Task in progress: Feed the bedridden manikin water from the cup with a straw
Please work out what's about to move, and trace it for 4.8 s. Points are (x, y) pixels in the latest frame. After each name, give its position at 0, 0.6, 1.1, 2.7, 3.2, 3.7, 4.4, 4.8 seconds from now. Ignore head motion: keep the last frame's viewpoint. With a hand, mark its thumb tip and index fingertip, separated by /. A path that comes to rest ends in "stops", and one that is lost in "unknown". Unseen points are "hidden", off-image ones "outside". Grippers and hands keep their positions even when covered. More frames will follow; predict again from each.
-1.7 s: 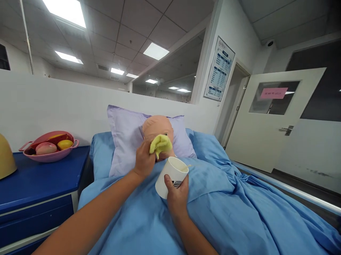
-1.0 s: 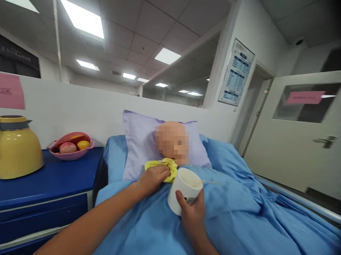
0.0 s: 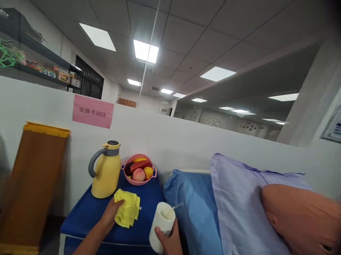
white cup with straw: (163, 227) (152, 200) (152, 199) (152, 199) (153, 198) (151, 204) (130, 254) outside
yellow thermos jug: (106, 171) (106, 171) (106, 171) (106, 171) (106, 171) (107, 170) (76, 203) (39, 231)
left hand: (126, 199)/(125, 194) (121, 202)/(123, 189) (119, 205)/(123, 197) unknown
right hand: (158, 225)/(168, 212) (148, 199)/(156, 193) (147, 210)/(160, 197) (148, 205)/(162, 195) (146, 200)/(155, 193) (144, 206)/(152, 197) outside/(133, 238) outside

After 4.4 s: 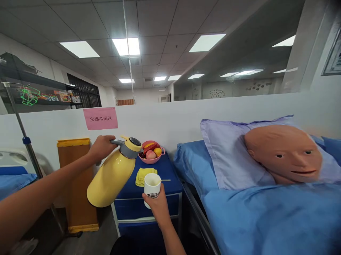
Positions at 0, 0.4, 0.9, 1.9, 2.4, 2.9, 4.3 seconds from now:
white cup with straw: (152, 189) (151, 205) (146, 221) (136, 233) (134, 240) (125, 243) (144, 222)
yellow thermos jug: (113, 174) (100, 183) (93, 195) (94, 190) (92, 192) (78, 192) (127, 157)
left hand: (117, 143)/(113, 148) (123, 154)/(120, 156) (128, 169)/(128, 168) (130, 176)/(132, 173) (131, 176)/(132, 172) (110, 167)/(116, 164) (115, 148)/(116, 149)
right hand: (145, 194)/(152, 183) (141, 212)/(152, 196) (135, 230)/(146, 206) (125, 242)/(137, 215) (122, 248)/(137, 214) outside/(127, 223) (137, 227)/(146, 213)

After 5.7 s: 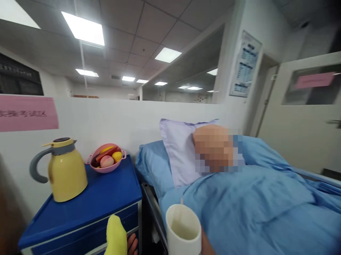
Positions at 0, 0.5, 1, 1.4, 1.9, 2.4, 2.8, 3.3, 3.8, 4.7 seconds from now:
white cup with straw: hidden (286, 230) (245, 187) (246, 193) (245, 192) (247, 192) (248, 192) (248, 194) stops

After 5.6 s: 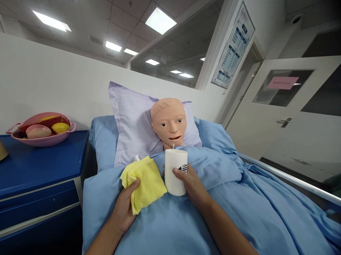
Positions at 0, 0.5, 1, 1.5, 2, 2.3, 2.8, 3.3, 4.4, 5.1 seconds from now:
yellow cloth: (144, 183) (144, 184) (141, 153) (186, 137) (197, 145) (182, 132) (179, 134) (177, 137) (145, 173) (144, 174)
white cup with straw: (176, 172) (176, 173) (180, 173) (194, 171) (193, 170) (192, 172) (191, 172) (190, 172) (175, 177) (177, 174)
left hand: (141, 180)/(144, 173) (141, 180)/(145, 173) (143, 152)/(138, 144) (189, 150)/(197, 143) (193, 147)/(200, 141) (194, 148)/(200, 142) (189, 150)/(194, 148) (181, 151)/(188, 148) (145, 172)/(144, 164) (145, 173)/(144, 166)
right hand: (172, 168)/(170, 161) (172, 167)/(170, 161) (173, 170)/(178, 162) (187, 165)/(196, 159) (184, 167)/(194, 159) (184, 167)/(193, 159) (184, 169)/(192, 160) (183, 170)/(190, 160) (172, 173)/(169, 164) (176, 166)/(170, 163)

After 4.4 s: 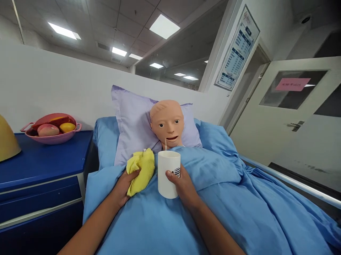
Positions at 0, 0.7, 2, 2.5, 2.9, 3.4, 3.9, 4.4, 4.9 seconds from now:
right hand: (165, 170)/(165, 163) (170, 164)/(166, 162) stops

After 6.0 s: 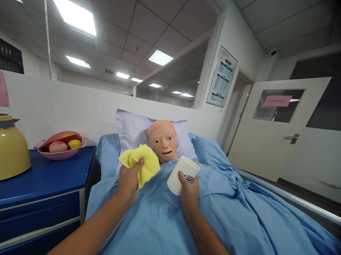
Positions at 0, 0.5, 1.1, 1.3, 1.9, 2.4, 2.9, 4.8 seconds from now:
yellow cloth: (142, 162) (179, 153) (169, 152) (170, 150) (142, 165) (78, 158) (38, 176) (51, 175)
white cup with straw: (183, 176) (182, 180) (181, 176) (182, 177) (182, 185) (114, 163) (77, 162) (80, 162)
left hand: (145, 160)/(140, 154) (173, 156)/(177, 154) (173, 161)/(175, 161) (174, 159)/(175, 159) (134, 165)/(139, 162) (66, 152)/(72, 150) (28, 172)/(34, 167) outside
right hand: (179, 170)/(184, 167) (178, 171)/(184, 167) (178, 171)/(183, 167) (178, 171)/(183, 167) (169, 177)/(175, 176) (92, 159)/(105, 152) (53, 162)/(67, 156) unknown

